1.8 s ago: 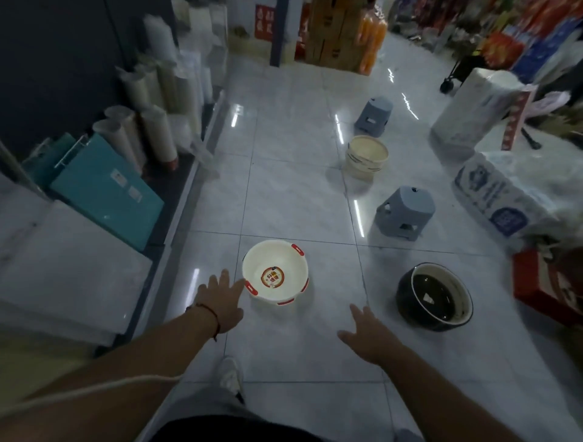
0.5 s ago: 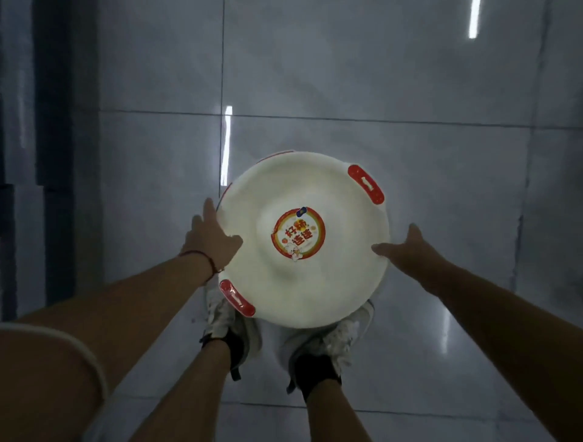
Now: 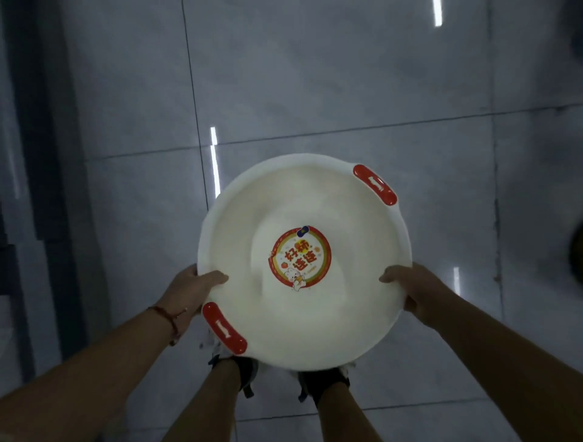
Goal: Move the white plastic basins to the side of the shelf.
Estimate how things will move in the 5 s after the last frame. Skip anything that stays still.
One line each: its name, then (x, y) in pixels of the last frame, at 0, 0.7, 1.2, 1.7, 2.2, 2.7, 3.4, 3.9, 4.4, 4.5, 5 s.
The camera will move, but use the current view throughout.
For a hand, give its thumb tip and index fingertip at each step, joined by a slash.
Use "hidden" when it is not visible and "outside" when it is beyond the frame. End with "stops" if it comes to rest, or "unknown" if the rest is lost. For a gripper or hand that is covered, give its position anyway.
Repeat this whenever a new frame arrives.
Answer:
stack of white plastic basins with red handles: (304, 261) hidden hidden hidden hidden hidden hidden hidden hidden hidden outside

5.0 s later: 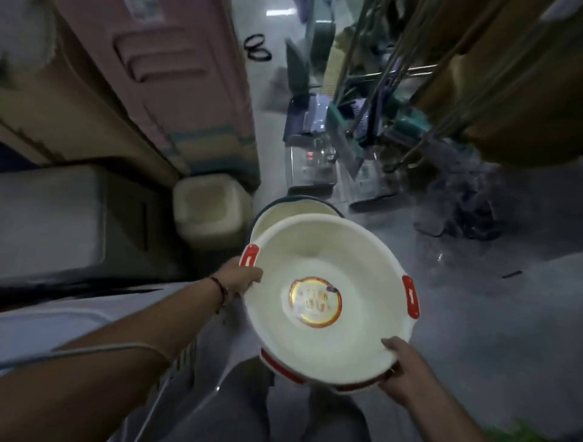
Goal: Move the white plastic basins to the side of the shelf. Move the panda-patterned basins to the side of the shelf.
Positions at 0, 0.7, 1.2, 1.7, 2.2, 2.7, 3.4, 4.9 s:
stack of white plastic basins with red handles: (326, 299) (306, 245) (307, 236) hidden hidden hidden hidden hidden
left hand: (266, 277)/(261, 274) (270, 269)/(254, 267) (254, 230)/(229, 209) unknown
right hand: (378, 342)/(376, 329) (347, 263)/(349, 259) (339, 204)/(356, 178) unknown

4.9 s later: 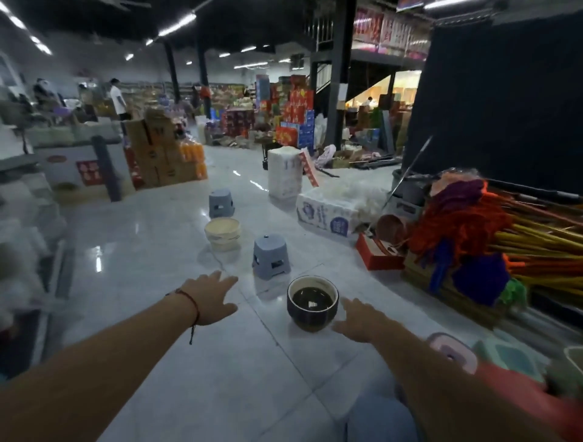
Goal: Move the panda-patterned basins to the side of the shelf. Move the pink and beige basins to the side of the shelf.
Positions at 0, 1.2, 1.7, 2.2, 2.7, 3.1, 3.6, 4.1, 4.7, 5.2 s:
stack of dark panda-patterned basins: (312, 302) (312, 302) (312, 297) (318, 284) (325, 270) (320, 265) (310, 291) (308, 247) hidden hidden
left hand: (239, 302)/(236, 272) (310, 250)/(309, 248) (299, 273)/(296, 278) unknown
right hand: (327, 323)/(340, 300) (332, 264)/(340, 267) (335, 286)/(339, 299) unknown

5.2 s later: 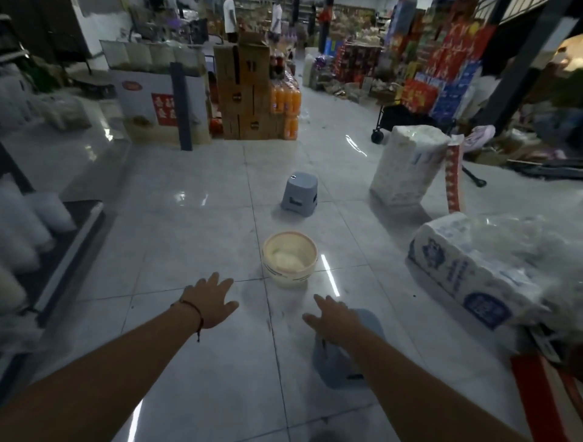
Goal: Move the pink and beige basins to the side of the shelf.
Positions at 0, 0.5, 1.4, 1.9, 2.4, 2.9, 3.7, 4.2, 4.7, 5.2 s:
stack of beige basins with pink rim: (290, 257) (290, 257) (289, 259) (313, 227) (354, 173) (358, 215) outside hidden hidden hidden
left hand: (237, 300)/(230, 275) (278, 230)/(276, 219) (271, 234)/(269, 244) unknown
right hand: (303, 312)/(316, 293) (309, 242)/(317, 238) (315, 258)/(310, 266) unknown

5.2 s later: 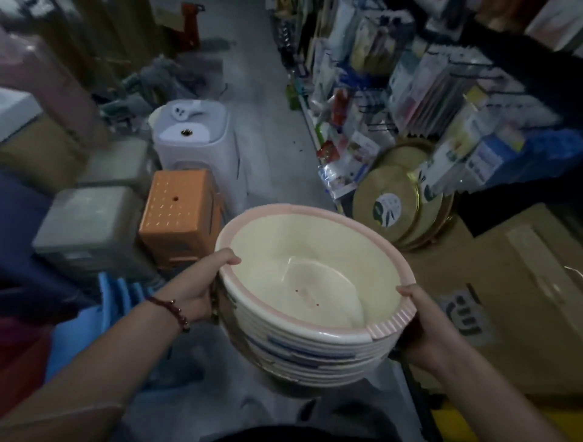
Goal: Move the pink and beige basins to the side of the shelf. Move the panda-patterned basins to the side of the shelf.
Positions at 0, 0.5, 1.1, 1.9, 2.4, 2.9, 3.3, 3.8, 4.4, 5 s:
stack of beige basins with pink rim: (312, 287) (317, 113) (278, 43) (210, 31) (154, 78) (168, 109) (162, 94) hidden hidden hidden
left hand: (242, 261)/(250, 268) (270, 108)/(272, 116) (243, 38)/(246, 44) (192, 41)/(197, 44) (153, 89)/(151, 105) (176, 116)/(172, 124) (153, 92)/(145, 109) outside outside (246, 68)/(238, 72)
right hand: (390, 291)/(373, 295) (363, 105)/(351, 116) (310, 40)/(307, 53) (223, 21)/(226, 33) (167, 66)/(165, 72) (181, 98)/(181, 101) (158, 79)/(152, 79) outside/(83, 3) outside (198, 91)/(173, 103)

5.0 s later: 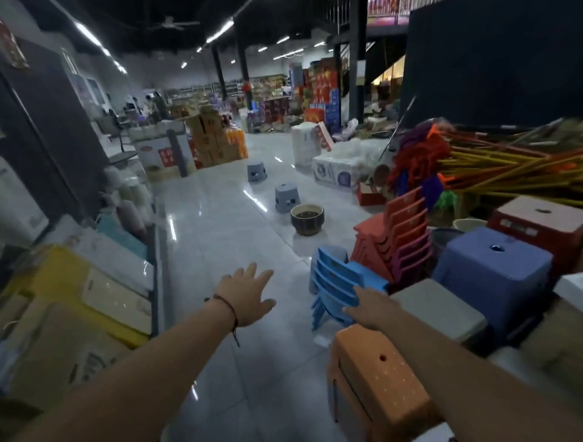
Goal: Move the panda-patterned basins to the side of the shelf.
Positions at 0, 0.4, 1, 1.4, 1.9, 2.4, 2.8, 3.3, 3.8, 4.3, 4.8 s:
stack of dark panda-patterned basins: (307, 219) (307, 219) (307, 219) (307, 219) (307, 219) (307, 219) (307, 219) (307, 219) (309, 203) (317, 144) (296, 142)
left hand: (277, 298)/(271, 265) (236, 235)/(232, 217) (219, 208)/(218, 199) (254, 184)/(258, 177) (261, 173)/(262, 169) (272, 168)/(273, 167) (288, 177)/(289, 178) (298, 204)/(298, 207) (306, 188)/(306, 190) (311, 126)/(317, 135) (306, 124)/(306, 131)
right hand: (342, 306)/(354, 288) (295, 271)/(303, 270) (257, 206)/(267, 200) (273, 202)/(282, 206) (284, 168)/(291, 166) (289, 169)/(296, 171) (306, 181)/(311, 184) (320, 213)/(317, 216) (321, 200)/(320, 199) (318, 136)/(316, 142) (278, 133)/(278, 140)

